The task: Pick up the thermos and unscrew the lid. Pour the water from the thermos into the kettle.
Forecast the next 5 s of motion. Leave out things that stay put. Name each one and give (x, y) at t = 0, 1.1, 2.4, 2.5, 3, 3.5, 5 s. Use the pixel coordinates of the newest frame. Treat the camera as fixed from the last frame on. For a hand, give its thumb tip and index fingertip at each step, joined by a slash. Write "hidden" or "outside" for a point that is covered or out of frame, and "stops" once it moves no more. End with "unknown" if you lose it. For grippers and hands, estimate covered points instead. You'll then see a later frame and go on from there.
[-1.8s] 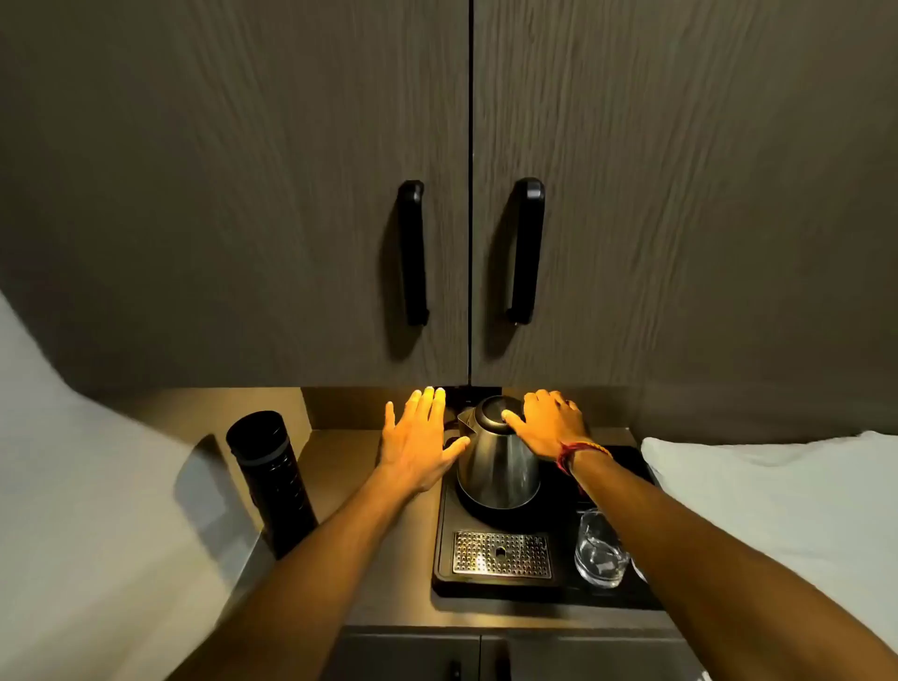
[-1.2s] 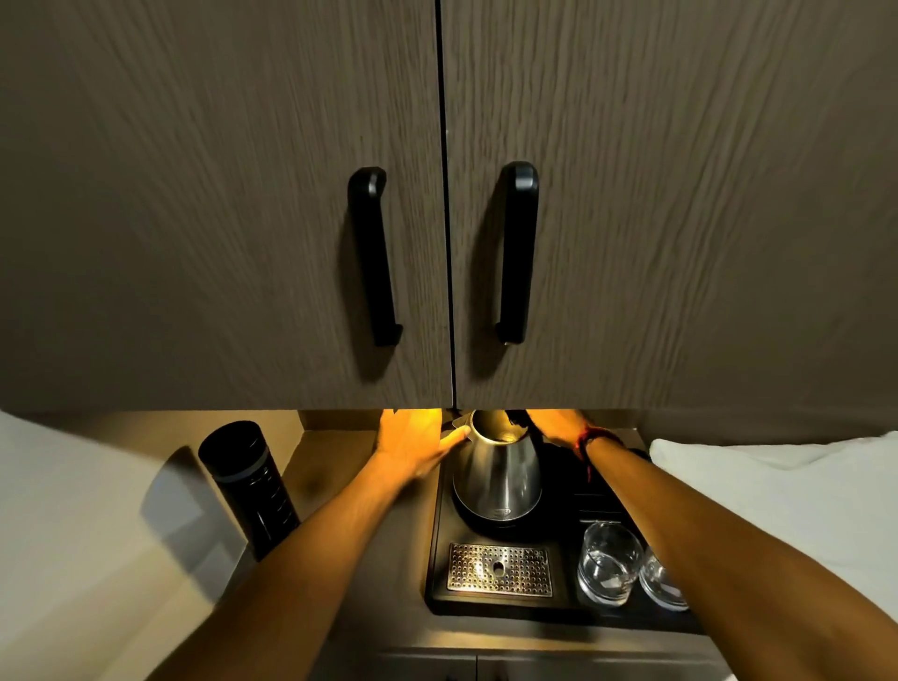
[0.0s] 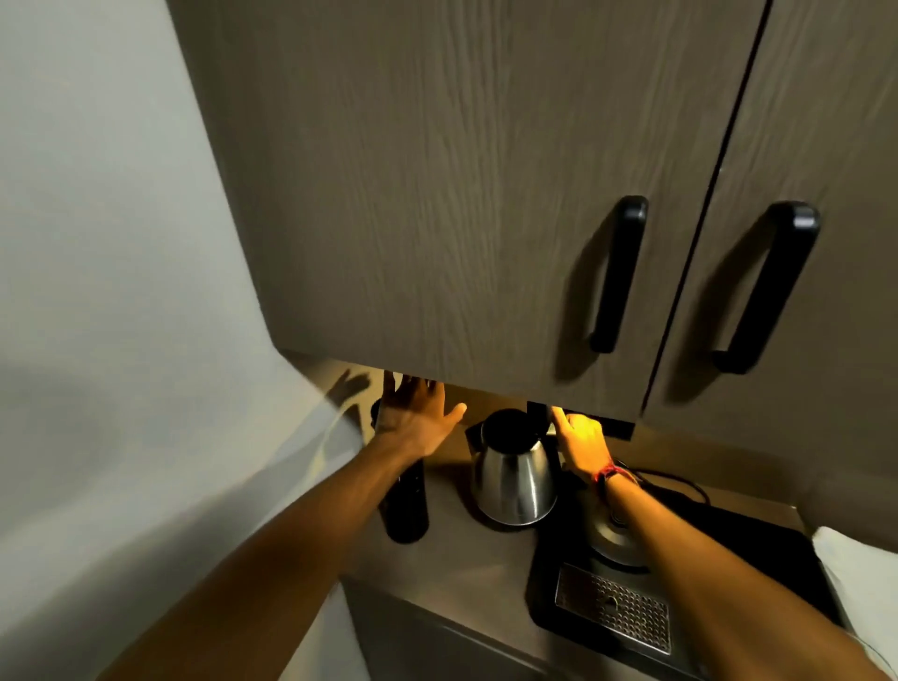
stainless steel electric kettle: (512, 475) (485, 494) stops
tall black thermos: (404, 491) (404, 491) (404, 491) (398, 481) (407, 482) (406, 478) (415, 457)
round black thermos lid: hidden (400, 412) (441, 568) stops
left hand: (464, 406)/(439, 366) (420, 438)/(406, 380) (426, 448)/(375, 420) (427, 460)/(388, 435) (453, 466)/(417, 432) (457, 473)/(424, 426) (450, 467)/(429, 419)
right hand: (560, 416)/(560, 447) (525, 432)/(551, 407) (527, 438)/(549, 416) stops

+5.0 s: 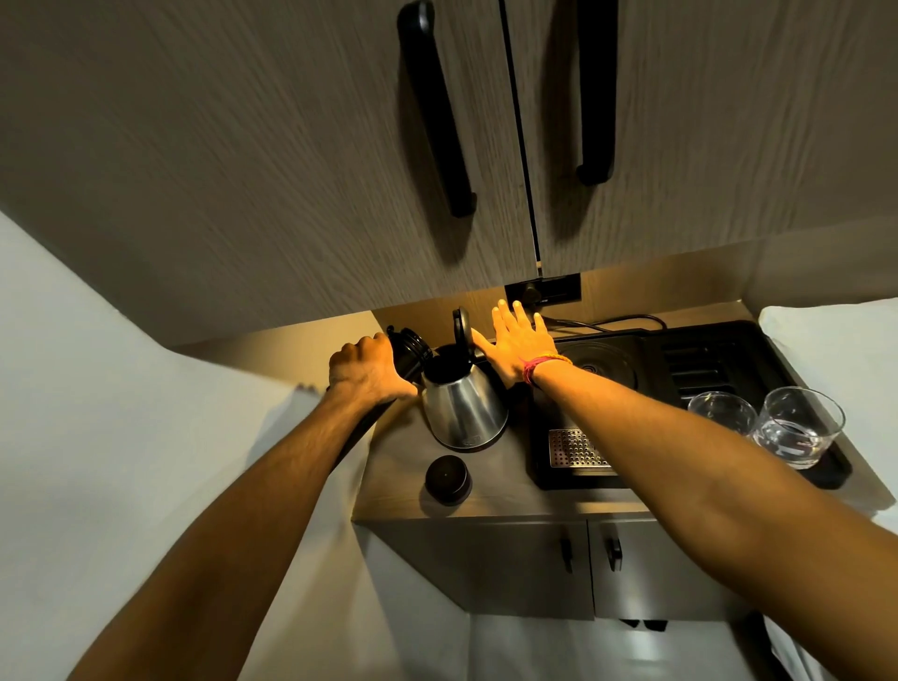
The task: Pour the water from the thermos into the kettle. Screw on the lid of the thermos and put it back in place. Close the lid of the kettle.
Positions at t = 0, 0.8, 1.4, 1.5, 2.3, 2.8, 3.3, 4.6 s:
tall black thermos: (376, 396) (389, 399) (382, 418) stops
round black thermos lid: (448, 479) (448, 479) (448, 479) (448, 479) (445, 432) (356, 352) (351, 354) (343, 362)
left hand: (413, 391)/(377, 356) (433, 385)/(389, 348) (395, 397)/(352, 385) (392, 389)/(339, 378) (459, 439)/(433, 401) (380, 367)/(341, 341) (379, 367)/(330, 339) (486, 394)/(434, 344)
right hand: (476, 334)/(499, 309) (479, 338)/(497, 310) (488, 350)/(486, 319) (493, 358)/(481, 323) (486, 346)/(491, 316) (486, 353)/(484, 323) (490, 361)/(481, 325) (491, 358)/(493, 358)

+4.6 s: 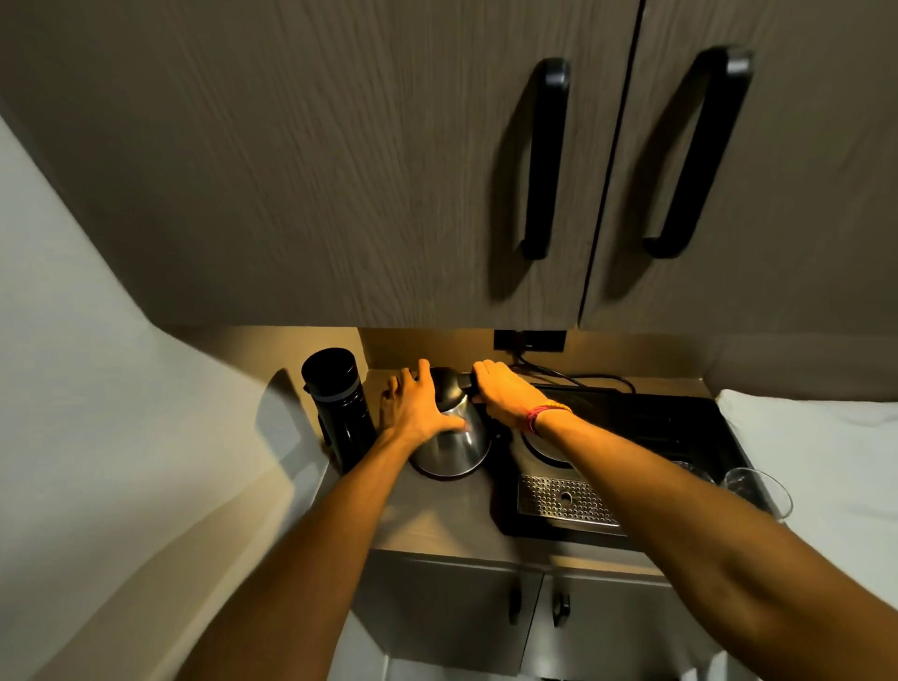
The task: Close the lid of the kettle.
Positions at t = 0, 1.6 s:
stainless steel electric kettle: (452, 428) (584, 409)
left hand: (468, 431)/(424, 371) (605, 400)/(556, 344)
right hand: (483, 396)/(486, 397) (615, 374)/(652, 338)

